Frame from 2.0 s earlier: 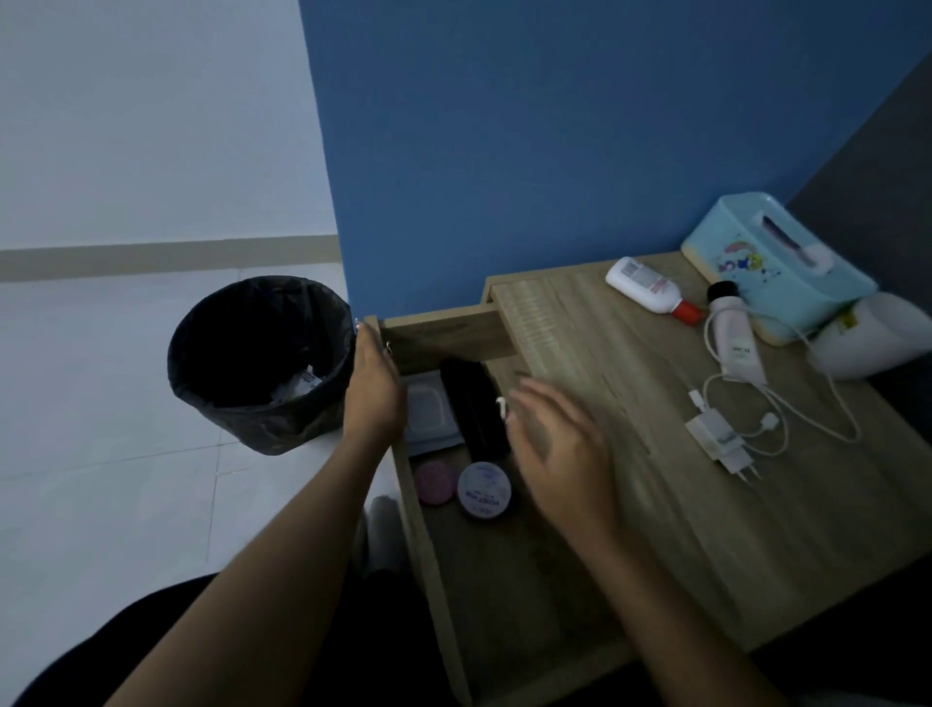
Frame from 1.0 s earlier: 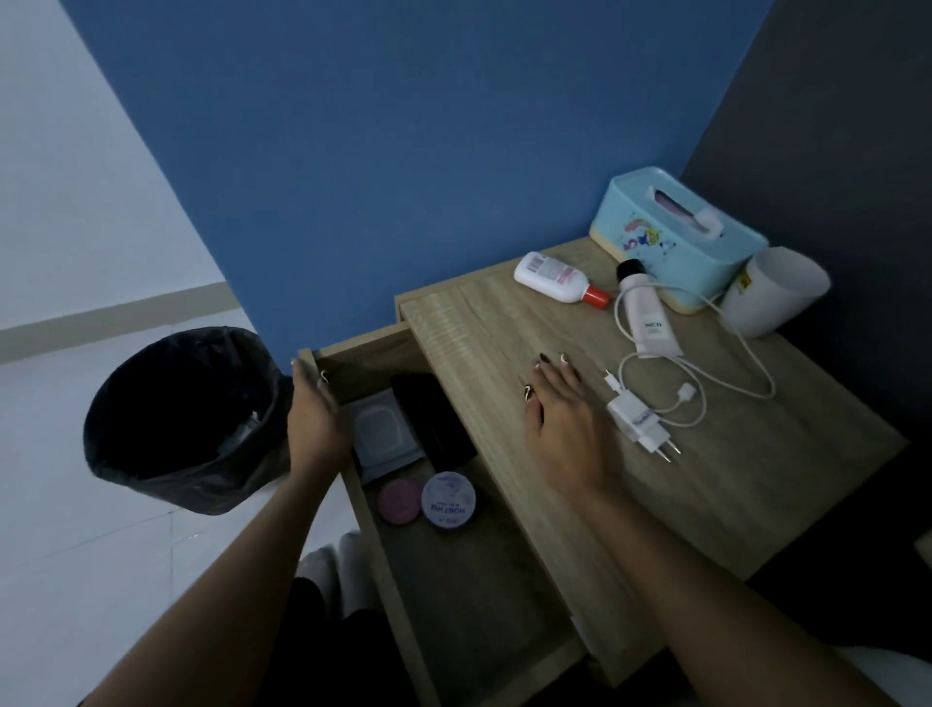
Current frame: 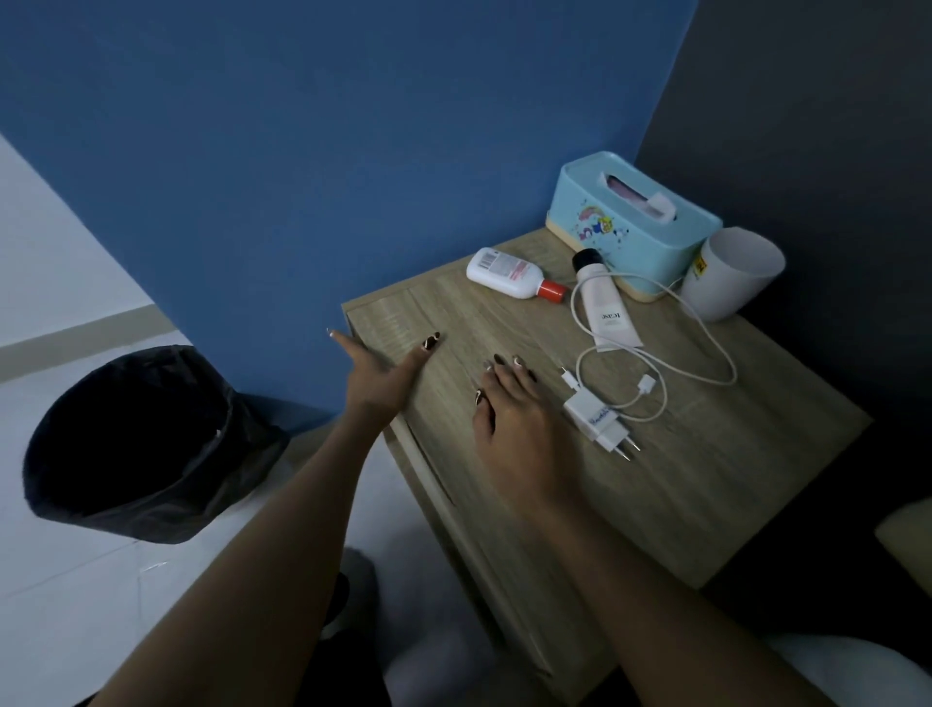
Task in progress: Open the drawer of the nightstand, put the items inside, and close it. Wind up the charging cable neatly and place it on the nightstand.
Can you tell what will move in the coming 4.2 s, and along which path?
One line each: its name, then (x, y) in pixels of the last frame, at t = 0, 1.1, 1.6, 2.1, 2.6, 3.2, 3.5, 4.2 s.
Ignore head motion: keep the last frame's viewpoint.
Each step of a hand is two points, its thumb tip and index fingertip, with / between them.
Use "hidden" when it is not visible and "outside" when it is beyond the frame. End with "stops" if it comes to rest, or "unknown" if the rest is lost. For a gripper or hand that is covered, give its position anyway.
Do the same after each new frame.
white charging cable: (644, 347) (644, 347) (629, 326) (782, 31) outside outside hidden hidden
left hand: (431, 336)/(333, 327) (479, 319)/(419, 270) (542, 281)/(506, 213) outside unknown
right hand: (487, 401)/(490, 371) (649, 338)/(700, 320) (653, 299)/(670, 308) unknown

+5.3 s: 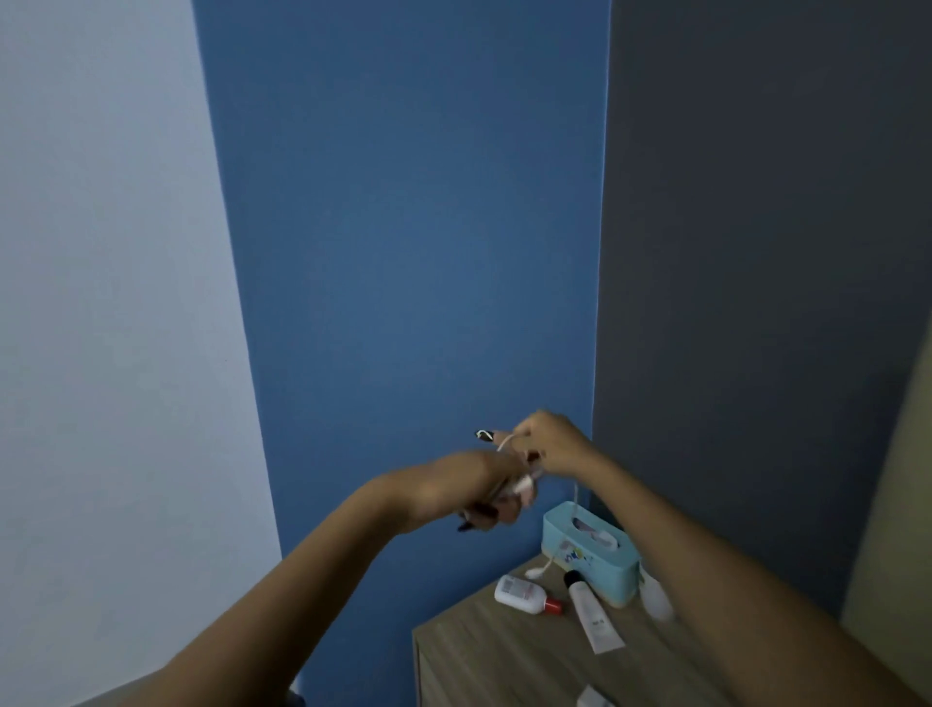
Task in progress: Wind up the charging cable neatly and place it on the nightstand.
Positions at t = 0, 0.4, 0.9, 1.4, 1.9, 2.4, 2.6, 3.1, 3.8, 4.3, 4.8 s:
white charging cable: (521, 474) (473, 384) (436, 394) (465, 403) (425, 405) (479, 425) (480, 413) (487, 417) (484, 401) (493, 379) (475, 390)
left hand: (520, 478)/(515, 506) (442, 376)/(477, 389) (405, 276)/(409, 310) (495, 482)/(494, 481) (406, 326)/(407, 365) (468, 350)/(441, 422) (473, 345)/(454, 416) (495, 335)/(466, 401) (470, 320)/(478, 411) (456, 301)/(480, 373) (455, 348)/(451, 384)
right hand: (498, 438)/(517, 466) (479, 395)/(504, 412) (463, 454)/(450, 467) (491, 367)/(508, 395) (460, 420)/(457, 479) (466, 346)/(480, 407) (474, 351)/(468, 405) (488, 351)/(473, 390) (481, 341)/(478, 392) (493, 330)/(524, 373) (534, 363)/(520, 358)

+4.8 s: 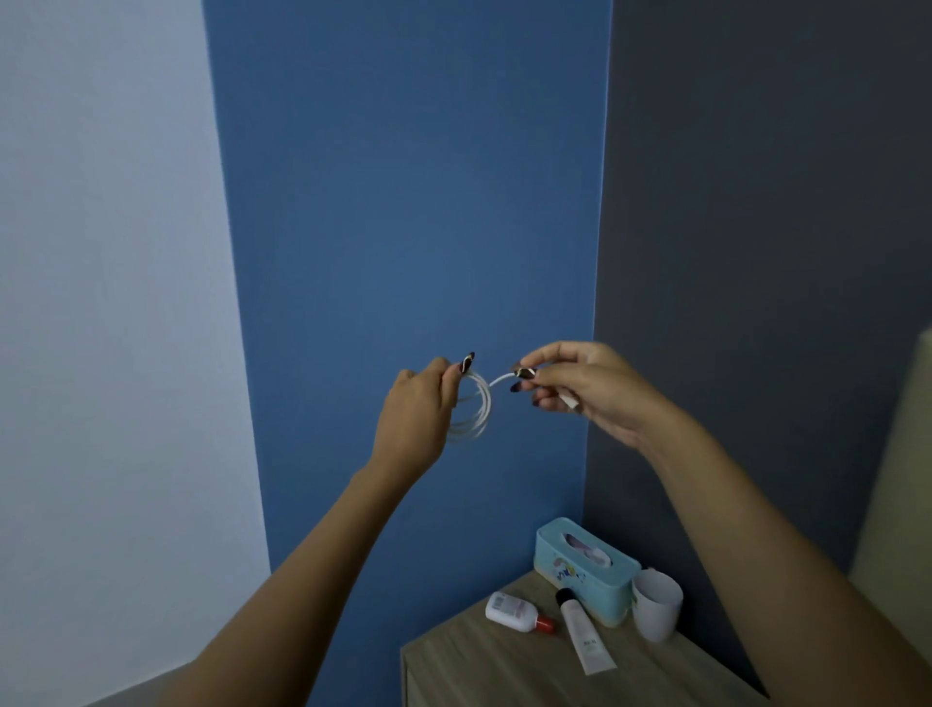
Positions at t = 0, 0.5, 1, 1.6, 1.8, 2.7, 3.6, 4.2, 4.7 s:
white charging cable: (473, 402) (470, 400) (487, 435) (496, 441) (495, 431) (501, 437) (502, 437) (511, 449) (509, 442)
left hand: (454, 361)/(450, 397) (445, 355)/(447, 394) (467, 373)/(468, 417) (474, 387)/(479, 428) (469, 374)/(479, 417) (483, 393)/(480, 434) (495, 406)/(482, 434) (491, 406)/(489, 434) (488, 405)/(488, 439)
right hand: (533, 377)/(519, 372) (493, 402)/(478, 394) (494, 422)/(490, 443) (491, 398)/(516, 419) (489, 393)/(507, 399) (529, 373)/(537, 354) (502, 423)/(510, 430) (494, 421)/(489, 417) (514, 404)/(491, 384)

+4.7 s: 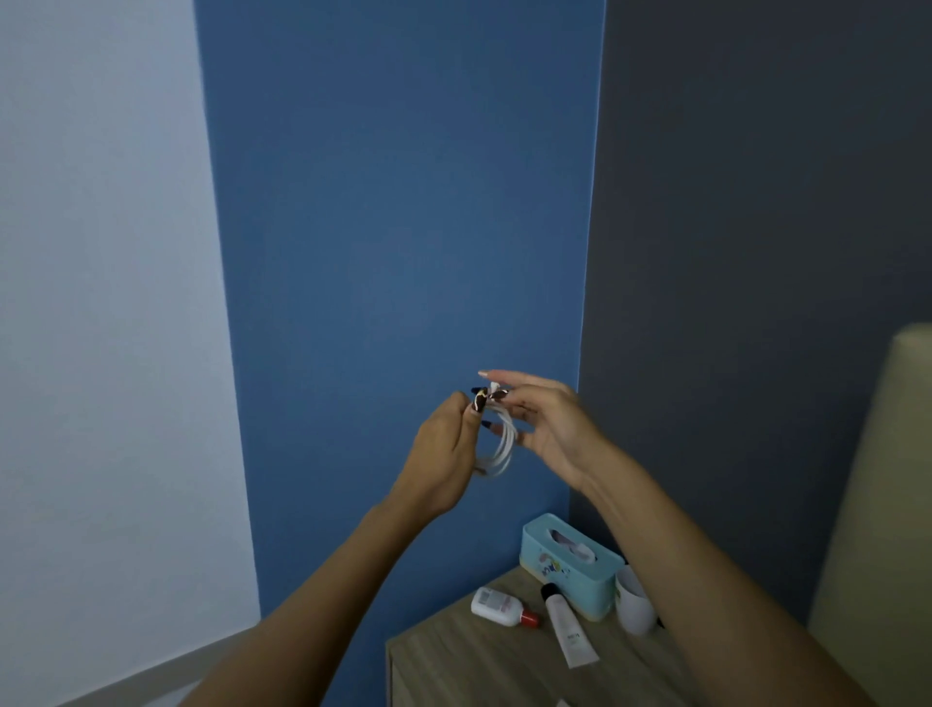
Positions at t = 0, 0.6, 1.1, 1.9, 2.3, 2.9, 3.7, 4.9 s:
white charging cable: (495, 437) (472, 435) (500, 477) (702, 569) (700, 597) (704, 706) stops
white charger plug: hidden outside outside outside (579, 636) (659, 657) (660, 662) (660, 672)
left hand: (475, 400)/(474, 433) (445, 405)/(454, 419) (471, 474)/(479, 469) (600, 692)/(559, 668) (595, 674)/(587, 641) (671, 678)/(655, 638) (665, 682)/(651, 640) (561, 667)/(553, 650)
right hand: (501, 400)/(479, 379) (498, 434)/(492, 408) (520, 476)/(516, 459) (715, 582)/(719, 564) (710, 610)/(723, 595) outside/(722, 699) outside/(727, 701) outside/(663, 686)

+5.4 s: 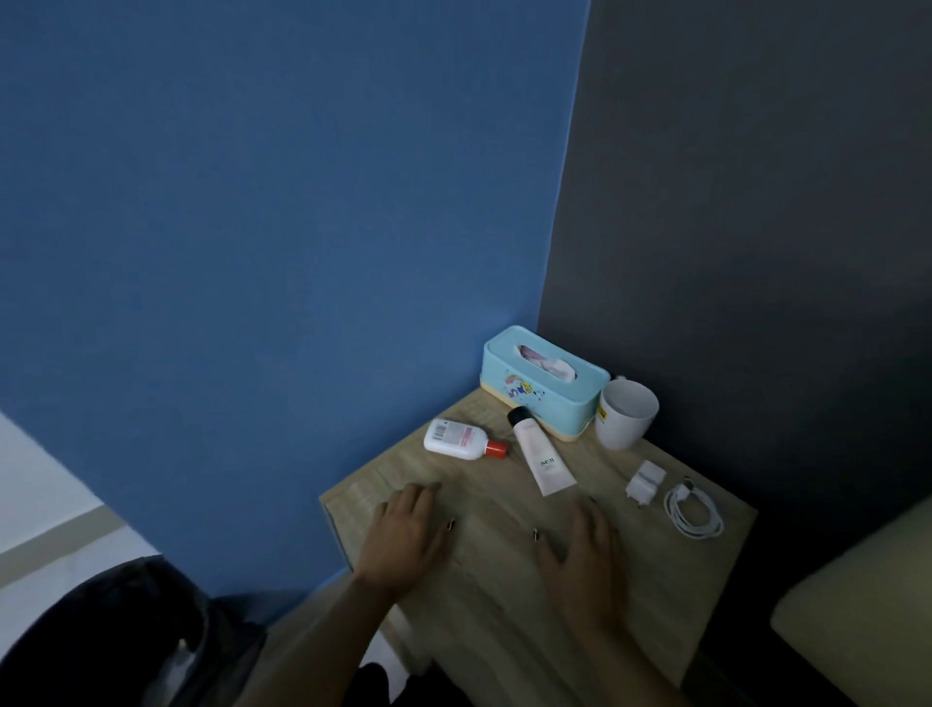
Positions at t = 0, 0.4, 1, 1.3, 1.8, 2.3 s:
white bottle with red cap: (462, 440) (468, 441) (480, 418) (466, 429) (466, 430) (476, 398)
pale pink tube with black cap: (542, 452) (532, 440) (534, 429) (534, 443) (552, 452) (520, 401)
left hand: (454, 519)/(440, 480) (471, 460)/(454, 405) (476, 434)/(472, 415) (461, 431)/(470, 419) (488, 454)/(447, 419) (487, 418)/(462, 391)
right hand: (536, 530)/(576, 499) (516, 464)/(558, 441) (554, 431)/(556, 421) (536, 427)/(537, 414) (544, 482)/(554, 456) (516, 434)/(524, 414)

